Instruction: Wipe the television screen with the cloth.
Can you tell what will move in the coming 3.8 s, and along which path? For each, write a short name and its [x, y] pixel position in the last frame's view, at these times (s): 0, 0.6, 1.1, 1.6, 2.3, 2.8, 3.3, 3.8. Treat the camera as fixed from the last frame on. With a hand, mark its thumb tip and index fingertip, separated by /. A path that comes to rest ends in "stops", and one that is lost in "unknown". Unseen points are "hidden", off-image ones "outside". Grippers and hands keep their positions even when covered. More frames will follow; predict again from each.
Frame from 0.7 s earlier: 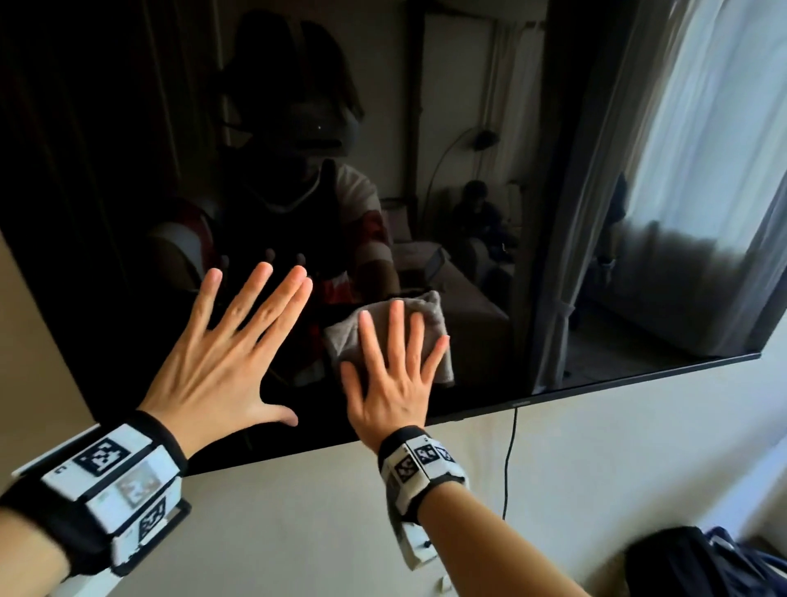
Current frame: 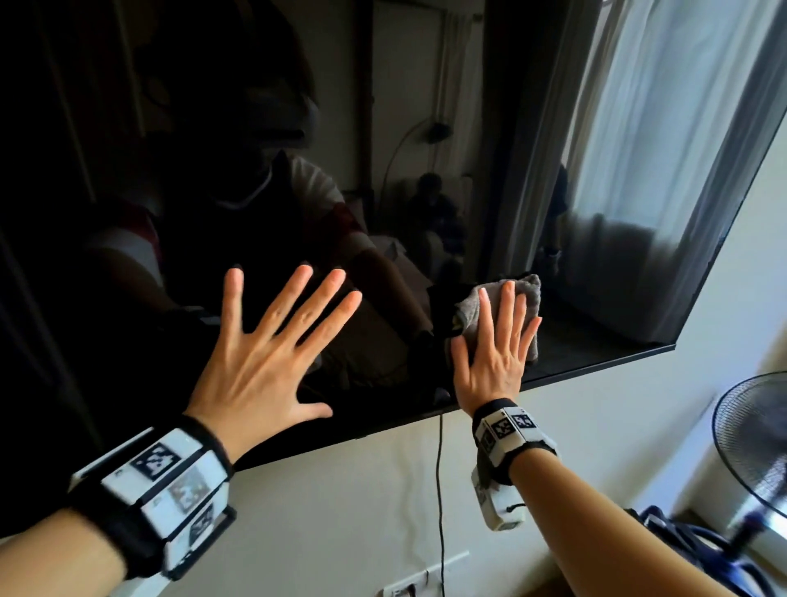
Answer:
gray cleaning cloth: [497, 320] [533, 315] [584, 307] [645, 296] [673, 289] [647, 240] [622, 225] [581, 240]
left hand: [318, 421]/[341, 293] [421, 394]/[451, 277] [453, 397]/[477, 279] [549, 364]/[577, 263] [548, 367]/[572, 271] [540, 357]/[564, 261] [513, 335]/[536, 231] [487, 336]/[511, 229]
right hand: [455, 332]/[483, 285] [492, 316]/[539, 278] [537, 316]/[579, 276] [606, 308]/[643, 269] [639, 289]/[683, 260] [600, 245]/[640, 208] [577, 230]/[620, 187] [536, 243]/[580, 203]

